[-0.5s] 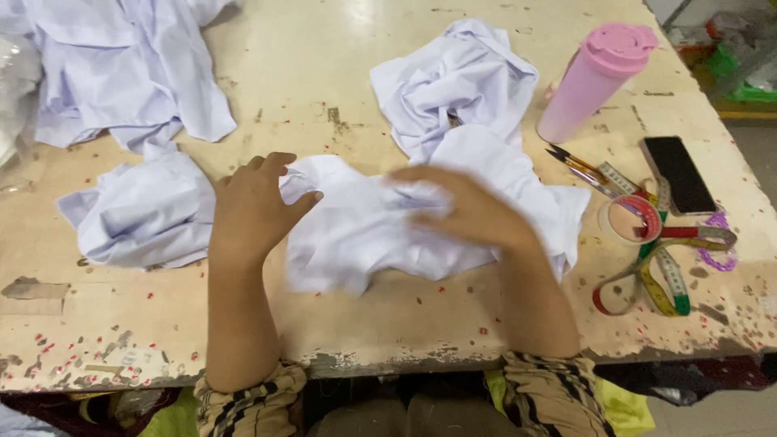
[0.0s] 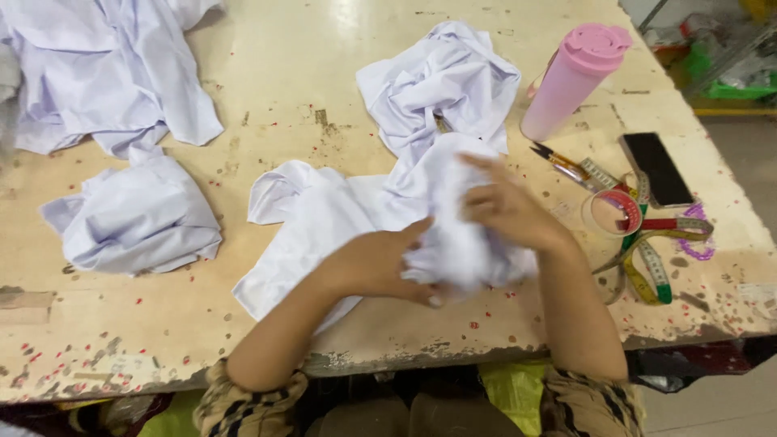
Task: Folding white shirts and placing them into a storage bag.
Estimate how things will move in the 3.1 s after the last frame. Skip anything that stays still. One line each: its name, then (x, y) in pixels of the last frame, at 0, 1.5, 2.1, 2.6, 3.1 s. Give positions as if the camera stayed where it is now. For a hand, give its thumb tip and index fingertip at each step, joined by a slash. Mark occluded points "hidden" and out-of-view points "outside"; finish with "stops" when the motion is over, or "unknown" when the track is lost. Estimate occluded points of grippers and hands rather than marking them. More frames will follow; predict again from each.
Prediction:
white shirt: (395, 221) (456, 223) (431, 197) (408, 229) (397, 225)
left hand: (430, 292)/(418, 235) (364, 273)/(346, 242) (134, 160)/(150, 133) (283, 254)/(257, 247) (273, 225)/(262, 182)
right hand: (472, 218)/(469, 159) (572, 152)/(579, 148) (662, 136)/(662, 128) (484, 214)/(491, 188) (412, 229)/(407, 200)

